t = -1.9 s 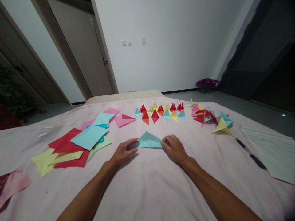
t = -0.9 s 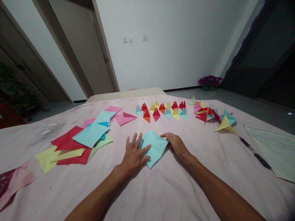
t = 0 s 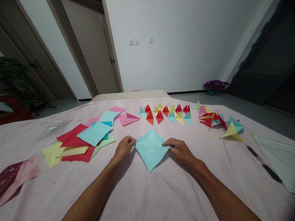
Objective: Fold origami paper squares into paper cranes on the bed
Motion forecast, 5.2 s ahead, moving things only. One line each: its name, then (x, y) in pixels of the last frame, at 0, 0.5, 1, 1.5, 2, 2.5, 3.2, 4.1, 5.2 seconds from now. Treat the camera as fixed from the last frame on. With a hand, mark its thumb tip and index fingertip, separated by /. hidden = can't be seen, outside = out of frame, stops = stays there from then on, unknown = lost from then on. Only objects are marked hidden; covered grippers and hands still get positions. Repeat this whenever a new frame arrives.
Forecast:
light blue origami paper: (152, 149) (148, 137) (142, 134) (143, 130) (144, 130) (147, 131) (150, 129) (152, 124) (153, 127)
left hand: (135, 140)/(134, 142) (142, 131)/(136, 129) (141, 129)/(139, 127) (145, 129)/(144, 126) (146, 134)/(146, 125) (146, 137)/(150, 128) (146, 125)/(148, 122) (150, 126)/(150, 122) (151, 127)/(151, 126)
right hand: (170, 148)/(163, 146) (165, 138)/(158, 135) (155, 133)/(148, 133) (150, 130)/(151, 131) (152, 129)/(150, 130) (152, 128)/(153, 128) (154, 123)/(157, 120) (156, 121)/(159, 116) (155, 122)/(158, 114)

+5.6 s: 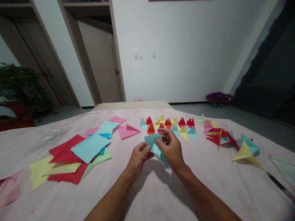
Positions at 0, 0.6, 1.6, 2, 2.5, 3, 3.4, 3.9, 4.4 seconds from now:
light blue origami paper: (155, 146) (153, 142) (151, 138) (154, 139) (153, 143) (152, 151) (143, 145) (142, 147) (144, 146)
left hand: (152, 145)/(153, 143) (150, 144)/(150, 142) (150, 145)/(150, 141) (150, 141)/(155, 141) (153, 144)/(154, 144) (150, 144)/(149, 148) (140, 140)/(140, 143) (135, 140)/(136, 148) (145, 149)/(143, 152)
right hand: (156, 139)/(159, 130) (158, 136)/(159, 129) (155, 140)/(155, 140) (156, 139)/(160, 140) (154, 140)/(154, 138) (154, 139)/(155, 146) (147, 146)/(149, 142) (147, 148)/(148, 154) (149, 147)/(149, 152)

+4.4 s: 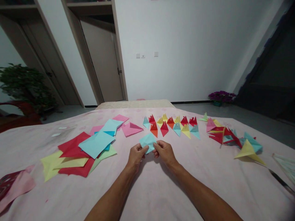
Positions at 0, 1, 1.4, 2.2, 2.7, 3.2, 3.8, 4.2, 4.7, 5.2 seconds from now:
light blue origami paper: (148, 142) (128, 147) (129, 146) (129, 147) (129, 146) (139, 139) (146, 135) (148, 135) (154, 139) (156, 141)
left hand: (149, 146)/(148, 148) (127, 151)/(127, 152) (127, 151)/(128, 154) (128, 151)/(128, 155) (129, 151)/(129, 154) (140, 144)/(139, 148) (148, 139)/(146, 143) (149, 140)/(148, 143) (153, 143)/(152, 145) (154, 145)/(154, 148)
right hand: (153, 143)/(153, 148) (157, 146)/(157, 148) (157, 146)/(157, 148) (157, 146)/(157, 148) (157, 146)/(157, 148) (158, 146)/(156, 149) (161, 143)/(159, 140) (159, 145)/(157, 139) (160, 143)/(160, 137) (162, 144)/(162, 137)

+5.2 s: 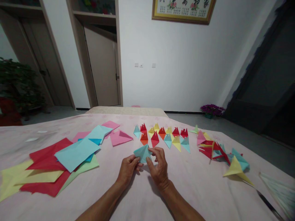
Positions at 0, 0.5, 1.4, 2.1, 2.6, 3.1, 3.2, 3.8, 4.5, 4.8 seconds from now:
left hand: (141, 157)/(141, 161) (141, 157)/(139, 162) (140, 157)/(140, 159) (140, 157)/(141, 160) (138, 155)/(137, 160) (137, 153)/(137, 159) (137, 153)/(137, 159) (139, 156)/(139, 161) (144, 157)/(144, 160) (142, 156)/(141, 160)
right hand: (149, 157)/(149, 149) (150, 157)/(149, 148) (149, 159)/(148, 150) (151, 157)/(149, 149) (148, 159)/(147, 152) (145, 159)/(143, 158) (145, 158)/(143, 158) (145, 157)/(145, 157) (147, 153)/(151, 156) (146, 156)/(146, 152)

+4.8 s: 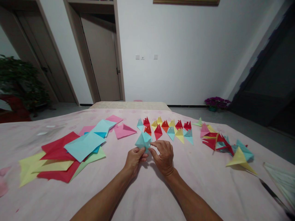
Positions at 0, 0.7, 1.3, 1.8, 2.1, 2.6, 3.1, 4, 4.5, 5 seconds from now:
light blue origami paper: (143, 141) (143, 143) (143, 143) (143, 143) (143, 144) (143, 144) (144, 147) (149, 149) (151, 147) (147, 147)
left hand: (146, 147)/(145, 151) (147, 149)/(146, 152) (148, 149)/(146, 151) (147, 149)/(146, 152) (147, 149)/(146, 153) (146, 148)/(145, 152) (148, 151)/(147, 152) (146, 148)/(140, 140) (148, 150)/(150, 151) (144, 148)/(146, 144)
right hand: (150, 147)/(151, 144) (150, 148)/(148, 146) (151, 147)/(149, 148) (151, 146)/(150, 148) (151, 145)/(150, 147) (150, 145)/(150, 142) (150, 145)/(150, 146) (147, 150)/(149, 143) (150, 147)/(151, 141) (155, 143)/(155, 137)

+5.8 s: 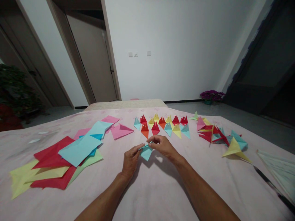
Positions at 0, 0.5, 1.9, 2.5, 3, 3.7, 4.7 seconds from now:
light blue origami paper: (147, 152) (148, 156) (149, 159) (144, 146) (139, 143) (139, 143) (142, 144)
left hand: (143, 149)/(144, 145) (144, 152)/(147, 149) (147, 154)/(149, 154) (141, 145)/(143, 147) (138, 145)/(140, 144) (138, 145)/(141, 144) (141, 145)/(144, 144)
right hand: (149, 144)/(147, 142) (151, 147)/(152, 153) (152, 151)/(150, 153) (154, 138)/(153, 141) (141, 149)/(142, 144) (140, 150)/(143, 143) (144, 144)/(146, 134)

